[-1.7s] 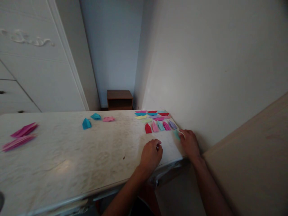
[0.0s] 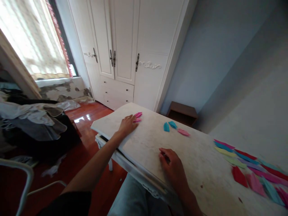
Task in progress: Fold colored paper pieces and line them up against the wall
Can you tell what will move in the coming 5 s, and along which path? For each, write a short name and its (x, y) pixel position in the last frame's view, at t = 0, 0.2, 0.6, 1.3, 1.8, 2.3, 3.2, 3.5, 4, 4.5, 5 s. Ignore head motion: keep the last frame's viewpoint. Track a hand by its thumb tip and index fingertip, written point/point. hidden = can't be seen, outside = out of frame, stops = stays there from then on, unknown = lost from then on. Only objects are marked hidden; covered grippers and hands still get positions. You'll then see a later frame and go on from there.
pink paper boat: (138, 120) (139, 122) (140, 128) (162, 155) (185, 163) (275, 210) outside outside outside outside outside
left hand: (137, 123)/(137, 117) (138, 123)/(138, 122) (143, 131)/(141, 124) (166, 161)/(161, 152) (187, 160)/(184, 157) (267, 198)/(269, 201) outside outside outside (222, 181)/(224, 178) (171, 151)/(174, 152)
right hand: (161, 154)/(158, 150) (159, 154)/(156, 150) (159, 155)/(157, 150) (168, 154)/(166, 153) (191, 159)/(188, 159) outside outside outside outside (243, 182)/(235, 177) (161, 128)/(160, 121)

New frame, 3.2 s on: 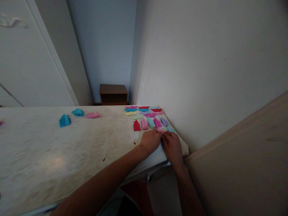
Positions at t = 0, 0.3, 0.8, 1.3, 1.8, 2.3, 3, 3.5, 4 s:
magenta paper boat: (1, 123) (1, 123) (1, 123) (1, 123) (1, 123) (1, 123) outside (0, 142) (40, 159)
left hand: (159, 135)/(159, 135) (160, 137)/(160, 136) (161, 138)/(161, 134) (118, 146)/(123, 140) (51, 160)/(62, 155) (40, 164)/(54, 158) (33, 167)/(44, 166) (5, 164)/(24, 160) (2, 161)/(17, 154)
right hand: (163, 136)/(160, 134) (164, 137)/(162, 135) (166, 137)/(164, 135) (126, 137)/(125, 136) (46, 131)/(41, 122) outside/(1, 134) outside outside (23, 180)/outside

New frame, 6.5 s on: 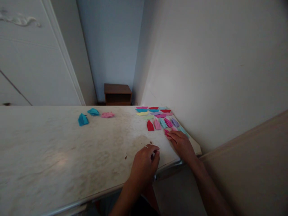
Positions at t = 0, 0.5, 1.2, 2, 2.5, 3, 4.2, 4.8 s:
blue paper boat: (83, 120) (83, 120) (83, 120) (88, 124) (88, 131) (107, 142) (160, 137) (162, 136)
left hand: (157, 152)/(160, 152) (157, 151)/(160, 150) (60, 127)/(57, 118) (86, 130)/(89, 126) (82, 138)/(91, 130) (102, 144)/(102, 137) (160, 135)/(158, 135) (160, 142)/(161, 139)
right hand: (170, 137)/(165, 134) (164, 141)/(161, 136) (129, 152)/(138, 157) (98, 155)/(103, 160) (102, 149)/(104, 154) (113, 152)/(113, 157) (167, 141)/(166, 146) (166, 140)/(165, 144)

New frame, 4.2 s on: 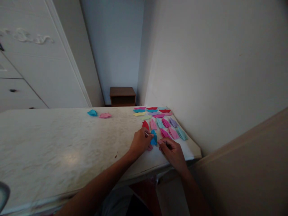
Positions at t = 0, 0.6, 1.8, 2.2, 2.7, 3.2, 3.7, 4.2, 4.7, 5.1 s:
light pink paper boat: (105, 115) (105, 115) (105, 115) (105, 115) (102, 120) (96, 122) (80, 150) (91, 149) (134, 140) (145, 138)
left hand: (153, 135)/(152, 135) (154, 143)/(155, 140) (111, 145)/(117, 144) (69, 145)/(77, 142) (67, 146)/(74, 142) (68, 145)/(75, 143) (67, 155)/(83, 147) (83, 155)/(87, 152) (130, 143)/(131, 143) (141, 140)/(143, 139)
right hand: (159, 141)/(159, 147) (158, 140)/(158, 145) (131, 132)/(134, 136) (97, 120)/(98, 120) (101, 121)/(98, 119) (95, 128)/(93, 128) (84, 165)/(68, 170) (93, 159)/(96, 141) (134, 145)/(136, 139) (146, 149)/(143, 144)

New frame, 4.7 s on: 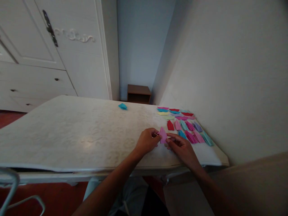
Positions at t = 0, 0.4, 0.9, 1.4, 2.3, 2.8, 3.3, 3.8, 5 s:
light pink paper boat: (163, 136) (171, 136) (172, 137) (174, 139) stops
turquoise paper boat: (123, 107) (123, 107) (123, 107) (123, 107) (123, 109) (123, 106) (121, 126) (127, 132) (164, 130)
left hand: (160, 137)/(160, 138) (168, 137)/(169, 136) (164, 136)/(165, 137) (124, 125)/(127, 125) (124, 111)/(124, 108) (121, 106)/(123, 107) (117, 120)/(123, 126) (128, 131)/(127, 133) (163, 130)/(163, 129)
right hand: (167, 139)/(165, 135) (175, 145)/(171, 141) (176, 143)/(171, 139) (140, 143)/(137, 143) (121, 138)/(120, 140) (123, 136)/(121, 137) (124, 130)/(125, 133) (132, 136)/(133, 140) (164, 140)/(161, 142)

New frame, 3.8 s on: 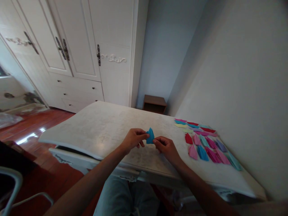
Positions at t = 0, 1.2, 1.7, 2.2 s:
turquoise paper boat: (150, 136) (182, 142) stops
left hand: (150, 135)/(149, 137) (181, 141)/(181, 140) (150, 144)/(144, 151) (143, 146)/(135, 154)
right hand: (154, 140)/(153, 144) (183, 150)/(180, 152) (165, 145)/(173, 159) (146, 150)/(156, 161)

